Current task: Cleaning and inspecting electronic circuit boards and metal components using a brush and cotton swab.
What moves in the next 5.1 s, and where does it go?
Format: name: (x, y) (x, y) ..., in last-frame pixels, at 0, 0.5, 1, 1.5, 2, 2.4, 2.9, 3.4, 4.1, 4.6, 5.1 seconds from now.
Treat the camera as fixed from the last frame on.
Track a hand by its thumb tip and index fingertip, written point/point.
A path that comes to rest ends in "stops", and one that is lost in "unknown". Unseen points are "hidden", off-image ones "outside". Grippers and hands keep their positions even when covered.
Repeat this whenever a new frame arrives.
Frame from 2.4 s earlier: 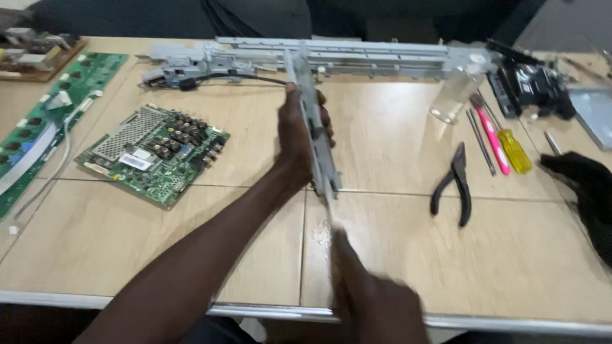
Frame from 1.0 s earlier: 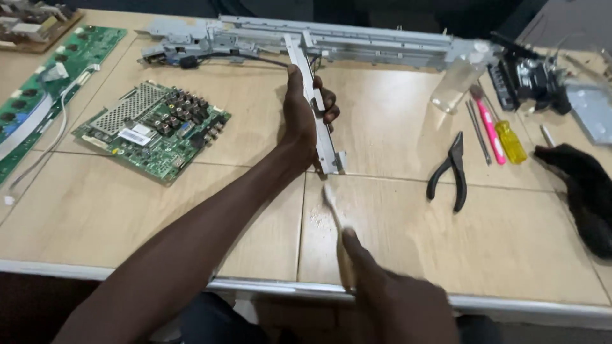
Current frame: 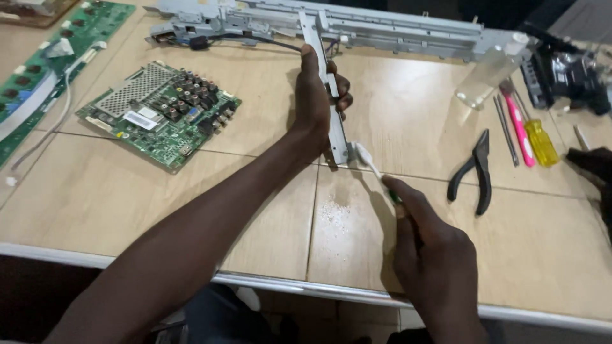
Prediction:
short grey metal bracket: (327, 88) (326, 91) (327, 91) (327, 90) (327, 87) (327, 87) (335, 113) (334, 91) (343, 97) (337, 96) (346, 101)
green and white toothbrush: (381, 178) (372, 169) (384, 192) (354, 167) (369, 185) (353, 156) (376, 190) (368, 148) (348, 126) (362, 71) (401, 19)
left hand: (302, 46)/(333, 73) (299, 49)/(330, 72) (301, 47)/(329, 72) (300, 52)/(330, 73) (296, 47)/(327, 70) (301, 50)/(332, 71) (300, 46)/(331, 69) (307, 43)/(340, 75) (308, 33)/(363, 83) (313, 30)/(356, 85) (326, 33)/(373, 91)
right hand: (404, 219)/(389, 180) (384, 202)/(375, 169) (406, 234)/(390, 194) (364, 215)/(358, 172) (385, 232)/(374, 189) (373, 195)/(358, 160) (395, 249)/(383, 194) (385, 181)/(372, 147) (371, 168)/(348, 129) (385, 126)/(368, 68) (424, 61)/(403, 20)

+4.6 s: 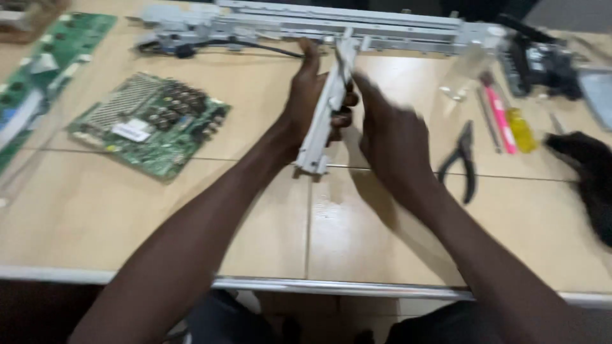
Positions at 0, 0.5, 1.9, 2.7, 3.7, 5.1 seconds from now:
short grey metal bracket: (329, 101) (338, 105) (284, 79) (288, 83) (265, 53) (287, 51)
green and white toothbrush: (352, 76) (387, 26) (358, 53) (304, 102) (303, 122) (311, 138)
left hand: (303, 39)/(347, 89) (316, 42)/(364, 95) (260, 42)/(287, 41) (281, 53)/(288, 61) (248, 32)/(281, 44) (269, 30)/(310, 56)
right hand: (377, 128)/(357, 73) (411, 64)/(388, 26) (384, 72)/(362, 69) (321, 132)/(306, 120) (318, 131)/(294, 116) (324, 176)/(306, 129)

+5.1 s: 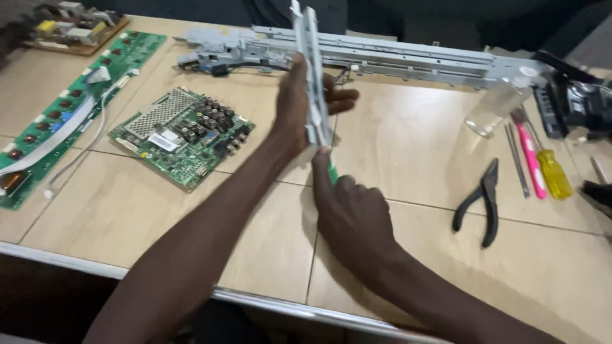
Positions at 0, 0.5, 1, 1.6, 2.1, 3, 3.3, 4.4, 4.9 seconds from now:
short grey metal bracket: (312, 76) (294, 72) (308, 71) (300, 79) (275, 76) (295, 93) (293, 94) (339, 85) (356, 101)
green and white toothbrush: (327, 161) (361, 119) (371, 126) (330, 169) (335, 152) (325, 149) (320, 151) (379, 99) (386, 89)
left hand: (296, 57)/(333, 82) (278, 47)/(310, 44) (295, 44)/(331, 43) (286, 58)/(314, 54) (258, 56)/(285, 50) (273, 74)/(297, 68) (273, 77)/(293, 70) (301, 49)/(374, 71) (319, 55)/(380, 91)
right hand: (337, 199)/(323, 152) (389, 134)/(368, 136) (381, 127)/(389, 137) (340, 182)/(341, 197) (357, 174)/(347, 144) (347, 200)/(332, 148) (343, 198)/(329, 148) (397, 125)/(382, 88) (406, 117)/(394, 82)

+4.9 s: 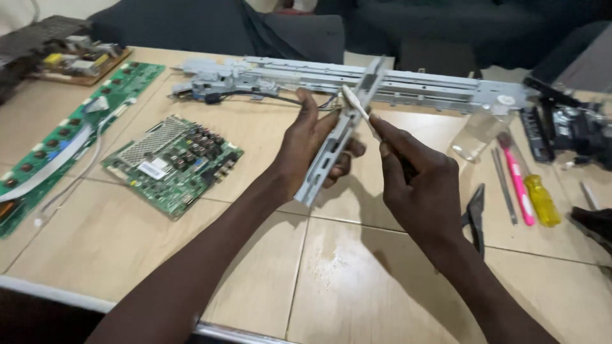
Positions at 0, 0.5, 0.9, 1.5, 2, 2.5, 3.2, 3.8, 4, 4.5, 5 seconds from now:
short grey metal bracket: (340, 132) (332, 130) (342, 135) (331, 120) (337, 129) (360, 144) (369, 155) (378, 161) (373, 164) (364, 147) (345, 140)
green and white toothbrush: (369, 120) (359, 123) (389, 99) (382, 164) (360, 136) stops
black cloth: (595, 225) (595, 225) (595, 225) (595, 225) (595, 225) outside (445, 242) (447, 242) (444, 255) (444, 260) (436, 263)
left hand: (302, 90)/(365, 121) (288, 88)/(356, 122) (305, 95)/(371, 128) (304, 84)/(348, 120) (310, 96)/(362, 127) (316, 106)/(382, 140) (379, 158)/(389, 154) (379, 156)/(387, 167) (381, 154)/(380, 170) (357, 139)/(382, 138) (337, 119)/(367, 118)
right hand: (386, 150)/(373, 116) (379, 164)/(361, 128) (409, 133)/(391, 102) (398, 157)/(405, 141) outside outside (385, 153)/(372, 141) (390, 153)/(385, 137) (378, 167)/(376, 152) (353, 177)/(352, 168) (338, 205)/(335, 195)

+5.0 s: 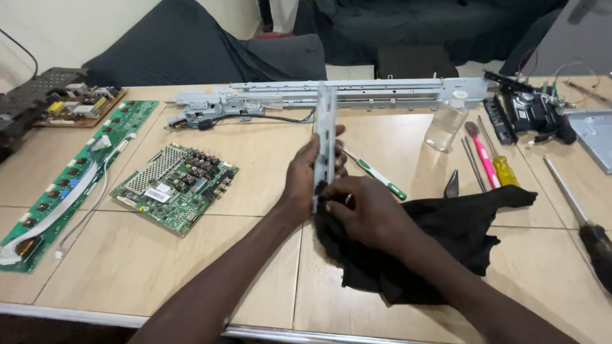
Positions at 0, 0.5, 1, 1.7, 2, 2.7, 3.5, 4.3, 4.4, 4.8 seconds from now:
short grey metal bracket: (325, 148) (312, 148) (335, 156) (337, 192) (339, 188) (356, 192) (369, 167) (348, 179) (341, 177) (353, 173)
black cloth: (421, 247) (421, 252) (409, 239) (404, 223) (408, 222) (430, 209) (408, 195) (409, 200) (445, 206) (412, 192)
left hand: (315, 131)/(342, 127) (300, 129)/(323, 125) (337, 134)/(356, 146) (349, 167)/(357, 166) (352, 161)/(357, 154) (368, 170)/(377, 169) (369, 170)/(375, 176) (364, 183)/(352, 175) (356, 177)/(345, 167) (369, 173)/(351, 166)
right hand: (326, 206)/(322, 198) (334, 209)/(331, 201) (339, 163)/(338, 149) (367, 148)/(366, 140) (368, 139)/(384, 118) (413, 111)/(409, 95) (431, 103)/(414, 116) (381, 127)/(380, 117) (367, 158)/(356, 141) (422, 108)/(415, 96)

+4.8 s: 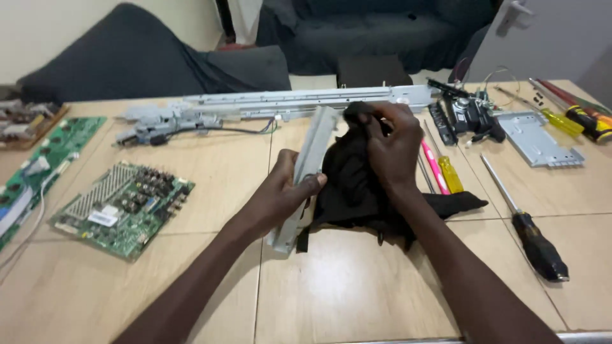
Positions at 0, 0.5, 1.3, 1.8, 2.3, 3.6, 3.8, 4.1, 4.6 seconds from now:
short grey metal bracket: (306, 176) (295, 198) (285, 172) (291, 171) (297, 167) (289, 180) (299, 155) (292, 171) (289, 172)
black cloth: (361, 191) (393, 197) (382, 198) (374, 203) (360, 203) (369, 184) (338, 193) (372, 180) (351, 177)
left hand: (321, 175)/(305, 169) (314, 179)/(318, 167) (275, 133)/(290, 130) (263, 138)/(308, 144) (265, 136)/(313, 147) (265, 133)/(310, 153) (261, 134)/(292, 153) (275, 138)/(305, 158) (289, 156)/(306, 148)
right hand: (366, 112)/(359, 101) (307, 165)/(294, 160) (278, 183)/(274, 171) (279, 231)/(271, 216) (264, 217)/(268, 216) (287, 191)/(274, 182) (249, 230)/(241, 227) (311, 163)/(299, 148) (331, 130)/(322, 117)

